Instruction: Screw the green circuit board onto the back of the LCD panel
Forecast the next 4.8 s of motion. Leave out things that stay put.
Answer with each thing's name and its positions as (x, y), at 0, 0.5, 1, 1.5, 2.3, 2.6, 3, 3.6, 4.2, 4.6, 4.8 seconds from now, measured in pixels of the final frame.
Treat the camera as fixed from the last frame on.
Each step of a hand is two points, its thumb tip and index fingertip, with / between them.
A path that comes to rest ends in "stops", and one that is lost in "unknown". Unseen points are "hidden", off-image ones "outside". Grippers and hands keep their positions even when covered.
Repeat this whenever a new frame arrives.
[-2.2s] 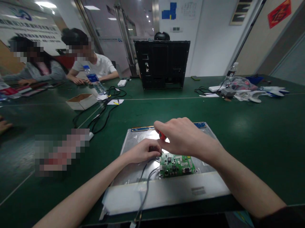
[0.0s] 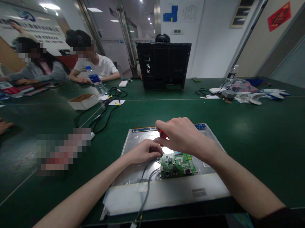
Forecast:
right hand: (156, 138)/(161, 133) (161, 140)/(160, 135) (161, 138)/(159, 134) (160, 136)/(158, 134) (158, 137)/(157, 134) (159, 136)/(159, 133) (160, 138)/(159, 133) (159, 137)/(159, 132) stops

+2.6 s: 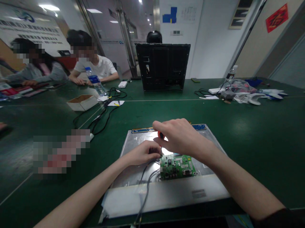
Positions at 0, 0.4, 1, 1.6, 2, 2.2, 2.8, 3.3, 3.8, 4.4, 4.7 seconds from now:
orange and black screwdriver: (161, 138) (161, 138) (161, 138) (161, 138) (161, 138) (161, 138) (164, 134) (171, 125) (190, 124) (196, 130) (196, 131)
left hand: (160, 157)/(161, 157) (160, 156)/(161, 158) (159, 157)/(160, 157) (159, 157)/(160, 158) (160, 157)/(161, 157) (160, 157)/(161, 158) (160, 157)/(161, 158) (155, 145)/(156, 146) (157, 145)/(157, 144) (156, 145)/(156, 147) (153, 152)/(154, 155)
right hand: (158, 137)/(158, 134) (159, 139)/(158, 135) (158, 138)/(159, 133) (156, 138)/(159, 133) (158, 138)/(159, 134) (157, 138)/(159, 134) (158, 136)/(161, 132) (166, 126)/(171, 120) (186, 118)/(193, 120) (195, 123)/(198, 127) (195, 123)/(199, 126)

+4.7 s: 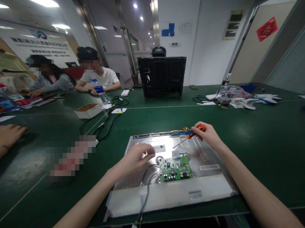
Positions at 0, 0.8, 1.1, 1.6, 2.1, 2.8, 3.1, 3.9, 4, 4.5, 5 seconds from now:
orange and black screwdriver: (192, 135) (177, 137) (174, 144) (175, 148) (170, 153) (157, 161) (158, 160) (159, 162) (159, 161) (161, 161) (162, 161)
left hand: (154, 156)/(154, 158) (160, 177)/(162, 181) (159, 178)/(161, 183) (159, 180)/(161, 184) (159, 183)/(161, 184) (158, 181)/(161, 182) stops
right hand: (191, 128)/(195, 131) (174, 129)/(178, 131) (170, 134)/(174, 134) (169, 141)/(173, 137) (164, 153)/(169, 151) (153, 172)/(154, 163) (155, 171)/(156, 164) (160, 168)/(157, 165) (158, 167)/(157, 163) (161, 169)/(160, 164) (159, 169)/(160, 163)

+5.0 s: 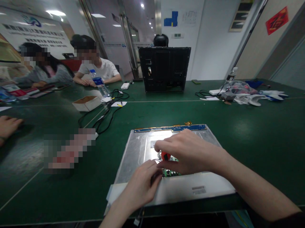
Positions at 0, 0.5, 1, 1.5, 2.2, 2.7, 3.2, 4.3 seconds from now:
right hand: (162, 164)/(163, 158) (163, 164)/(162, 159) (163, 165)/(163, 160) (168, 162)/(166, 159) (164, 164)/(165, 158) (165, 163)/(164, 160) (168, 164)/(162, 160) (165, 167)/(164, 160)

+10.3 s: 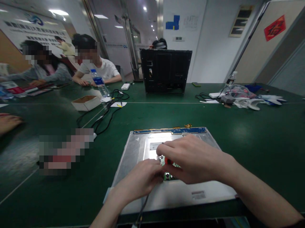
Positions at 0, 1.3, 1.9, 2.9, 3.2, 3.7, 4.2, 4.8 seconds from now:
right hand: (166, 167)/(165, 162) (170, 170)/(167, 167) (166, 168)/(165, 163) (167, 168)/(165, 163) (165, 169)/(165, 163) (161, 172)/(165, 164) (164, 170)/(163, 164) (163, 170)/(166, 163)

